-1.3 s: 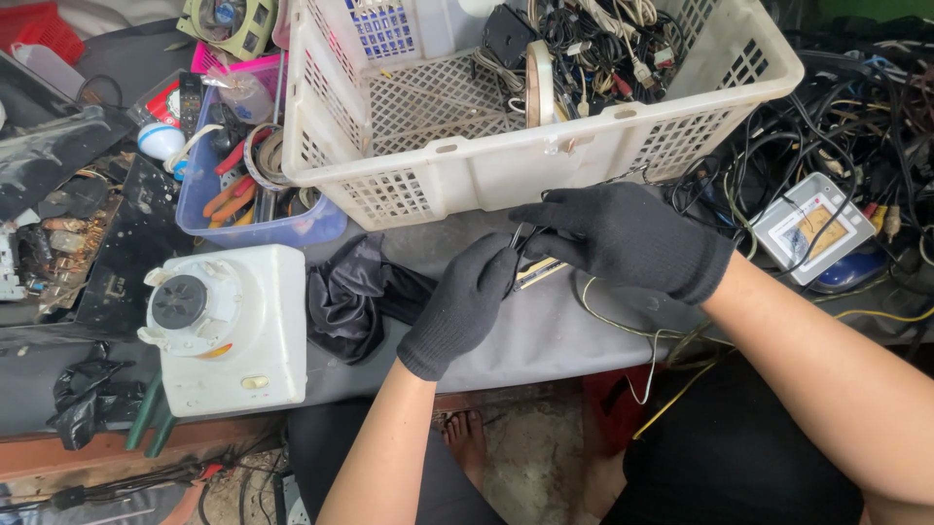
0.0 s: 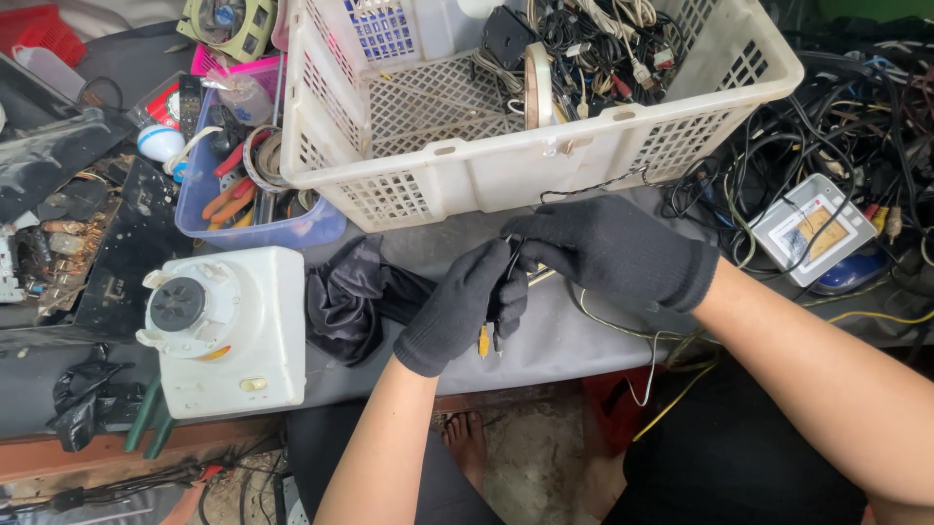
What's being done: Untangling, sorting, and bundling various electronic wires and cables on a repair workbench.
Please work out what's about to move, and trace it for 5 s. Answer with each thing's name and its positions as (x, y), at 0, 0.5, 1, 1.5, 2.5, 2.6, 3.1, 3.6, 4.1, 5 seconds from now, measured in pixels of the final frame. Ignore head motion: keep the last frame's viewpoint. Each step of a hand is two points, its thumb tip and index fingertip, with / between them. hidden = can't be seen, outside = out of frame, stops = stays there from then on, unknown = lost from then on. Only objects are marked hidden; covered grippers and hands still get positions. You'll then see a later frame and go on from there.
black cable with yellow RCA plug: (509, 265) (516, 242) (512, 235) (516, 263) (491, 256) (489, 258) (501, 251) (498, 250) (489, 258) (468, 233)
left hand: (517, 236)/(519, 270) (514, 253)/(513, 269) (510, 249)/(510, 268) (509, 250)/(507, 271) (453, 216)/(468, 215) (483, 223)/(498, 230) (496, 251)/(507, 251) (485, 266)/(502, 287) (489, 207)/(506, 212) (417, 195)/(434, 209)
right hand: (515, 250)/(505, 237) (530, 240)/(523, 230) (529, 231)/(534, 225) (509, 229)/(517, 245) (615, 208)/(644, 224) (580, 195)/(580, 184) (508, 258)/(498, 238) (541, 209)/(547, 215) (511, 216)/(512, 238) (491, 251)/(503, 280)

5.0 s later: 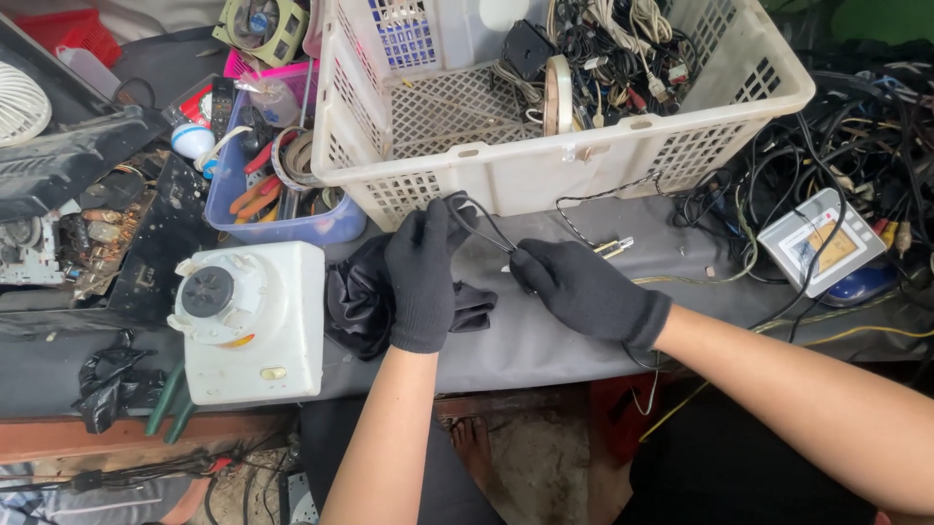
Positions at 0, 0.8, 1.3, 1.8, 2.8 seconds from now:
black cable with yellow RCA plug: (489, 233) (486, 275) (494, 282) (482, 267) (494, 285)
left hand: (443, 195)/(457, 209) (427, 212)/(463, 209) (427, 213)/(458, 210) (430, 216)/(456, 211) (443, 216)/(452, 231)
right hand: (511, 251)/(520, 280) (484, 271)/(495, 307) (484, 273)/(492, 302) (485, 276)/(504, 310) (499, 275)/(503, 306)

